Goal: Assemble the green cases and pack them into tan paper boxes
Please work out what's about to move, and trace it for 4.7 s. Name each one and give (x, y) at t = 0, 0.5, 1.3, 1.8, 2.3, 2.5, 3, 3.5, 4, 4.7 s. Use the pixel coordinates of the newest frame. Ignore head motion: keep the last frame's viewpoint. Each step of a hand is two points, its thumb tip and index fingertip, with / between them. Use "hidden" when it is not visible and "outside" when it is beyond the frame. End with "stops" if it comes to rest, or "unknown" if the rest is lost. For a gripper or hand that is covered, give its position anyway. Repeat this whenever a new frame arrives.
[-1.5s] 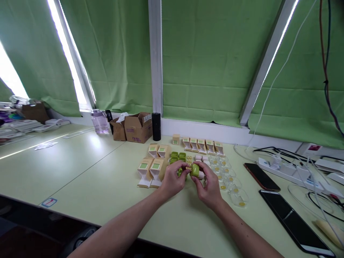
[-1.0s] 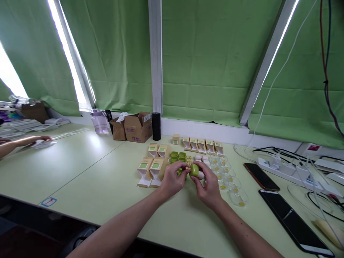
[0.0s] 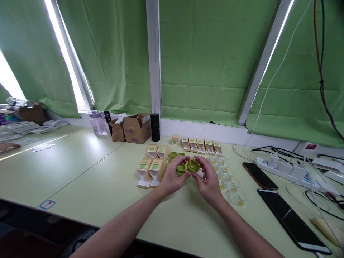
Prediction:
green square lid: (193, 166) (192, 167) (192, 171) (193, 170) (192, 169) (192, 169) (190, 166) (183, 158) (184, 157) (180, 155)
left hand: (191, 172)/(190, 159) (189, 172)/(192, 161) (189, 174)/(196, 165) (189, 173)/(196, 165) (187, 172)/(194, 163) (187, 172)/(193, 163) (185, 169)/(190, 160) (181, 163)/(181, 152) (182, 163)/(182, 152) (178, 154)/(178, 159)
right hand: (194, 171)/(194, 157) (197, 173)/(192, 164) (198, 171)/(192, 170) (198, 170)/(194, 172) (197, 170)/(194, 173) (197, 170)/(194, 173) (195, 171)/(193, 174) (196, 172)/(193, 174) (195, 173)/(193, 175) (195, 176)/(193, 178)

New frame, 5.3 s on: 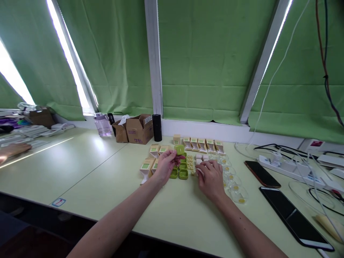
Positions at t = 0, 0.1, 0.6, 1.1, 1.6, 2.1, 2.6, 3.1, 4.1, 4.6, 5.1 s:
green square lid: (180, 150) (178, 148) (180, 183) (182, 182) stops
tan paper box: (177, 139) (177, 139) (177, 139) (177, 139) (177, 139) (177, 139) (177, 139) (177, 139) (180, 139) (197, 185) (199, 190)
left hand: (178, 150)/(177, 155) (178, 150)/(176, 155) (178, 187)/(177, 192) (180, 188)/(177, 192) (179, 188)/(178, 190) (172, 157)/(174, 157) (177, 145)/(177, 138) (180, 144)/(180, 138) (180, 140)/(178, 133) (191, 186)/(195, 173) (186, 182)/(194, 169)
right hand: (199, 170)/(195, 169) (197, 173)/(192, 172) (196, 180)/(190, 183) (198, 178)/(189, 173) (196, 178)/(188, 169) (198, 177)/(192, 172) (193, 174)/(192, 178) (192, 173)/(190, 174) (201, 167)/(198, 164) (211, 165)/(205, 166) (211, 177)/(204, 176)

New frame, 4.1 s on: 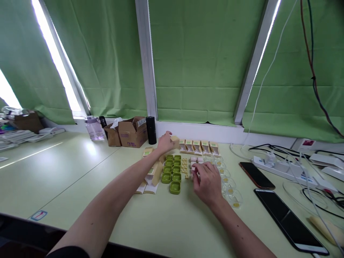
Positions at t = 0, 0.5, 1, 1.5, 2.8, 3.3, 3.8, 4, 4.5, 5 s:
tan paper box: (174, 142) (190, 191) (193, 196) (193, 197) (187, 167) (187, 169) (187, 170) (187, 170) (189, 170) (190, 169)
left hand: (174, 143)/(172, 135) (184, 192)/(188, 178) (179, 187)/(187, 174) (185, 199)/(188, 179) (181, 172)/(184, 160) (183, 176)/(187, 165) (183, 177)/(188, 168) (183, 177)/(188, 168) (182, 178)/(186, 164) (182, 177)/(185, 167)
right hand: (195, 171)/(192, 168) (204, 169)/(198, 170) (204, 181)/(198, 181) (207, 178)/(200, 176) (190, 171)/(190, 160) (192, 177)/(191, 165) (193, 179)/(192, 165) (193, 179)/(192, 165) (196, 174)/(196, 163) (209, 165)/(208, 157)

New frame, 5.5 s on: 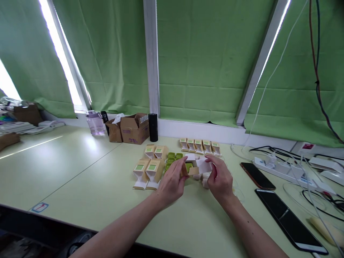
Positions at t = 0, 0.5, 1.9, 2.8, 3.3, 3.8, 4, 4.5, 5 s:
tan paper box: (192, 168) (190, 166) (191, 166) (192, 165) (187, 161) (186, 162) (183, 159) (179, 158) (179, 157)
green lid with gold ring: (189, 168) (188, 167) (192, 168) (194, 183) (202, 185) (199, 208) (200, 187) stops
clear plastic case base: hidden hidden hidden (194, 189) (196, 173) (193, 195) (194, 198) stops
left hand: (184, 175)/(187, 157) (183, 174)/(185, 156) (184, 174)/(191, 159) (181, 171)/(190, 158) (176, 167)/(186, 153) (177, 168)/(184, 152) (178, 167)/(180, 149) (177, 160)/(175, 151) (175, 159)/(177, 153)
right hand: (214, 167)/(206, 157) (202, 172)/(196, 167) (197, 170)/(195, 171) (194, 171)/(197, 177) (199, 175)/(200, 180) (203, 200)/(199, 204) (199, 181)/(196, 185) stops

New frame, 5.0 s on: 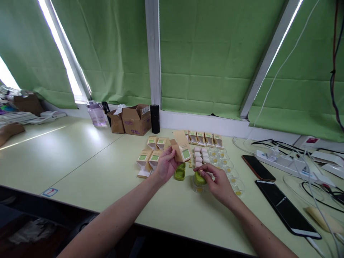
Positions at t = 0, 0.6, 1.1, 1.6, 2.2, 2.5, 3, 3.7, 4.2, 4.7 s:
tan paper box: (181, 148) (182, 149) (184, 152) (193, 148) (192, 149) (192, 149) (192, 149) stops
left hand: (177, 150)/(179, 144) (176, 150)/(180, 146) (178, 151)/(183, 147) (184, 155)/(185, 145) (188, 159)/(187, 147) (188, 160)/(186, 147) (183, 169)/(186, 148) (187, 162)/(186, 149) (183, 158)/(187, 148) (188, 164)/(185, 147)
right hand: (200, 171)/(197, 174) (198, 176)/(196, 177) (190, 155)/(186, 153) (197, 152)/(194, 150) (195, 154)/(194, 152) (194, 155)/(193, 152) (196, 153)/(194, 152) (199, 152)/(197, 152) (200, 151)/(199, 153) (198, 152)/(195, 151)

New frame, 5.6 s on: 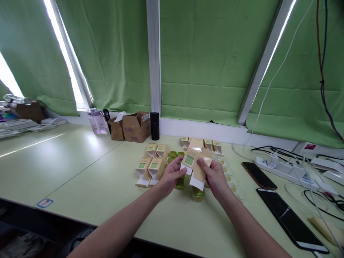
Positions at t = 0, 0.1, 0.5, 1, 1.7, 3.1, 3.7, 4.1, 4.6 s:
tan paper box: (196, 161) (195, 161) (194, 157) (194, 165) (172, 135) (179, 143) stops
green lid with gold ring: (198, 192) (198, 192) (198, 192) (198, 192) (198, 192) (198, 192) (197, 174) (198, 165) (197, 166)
clear plastic case base: (198, 198) (198, 198) (198, 198) (198, 198) (198, 198) (198, 198) (197, 181) (201, 168) (200, 169)
left hand: (189, 168)/(190, 158) (190, 167)/(189, 159) (184, 163)/(182, 163) (177, 165)/(185, 168) (172, 135)/(169, 139) (190, 166)/(195, 156) (195, 179)/(196, 168) (194, 159)/(192, 159) (191, 162)/(193, 162)
right hand: (198, 159)/(196, 160) (198, 159)/(195, 160) (193, 166)/(195, 159) (199, 168)/(199, 159) (205, 169)/(203, 163) (211, 165)/(210, 159) (208, 165)/(206, 162) (205, 165)/(199, 166) (206, 166)/(200, 168)

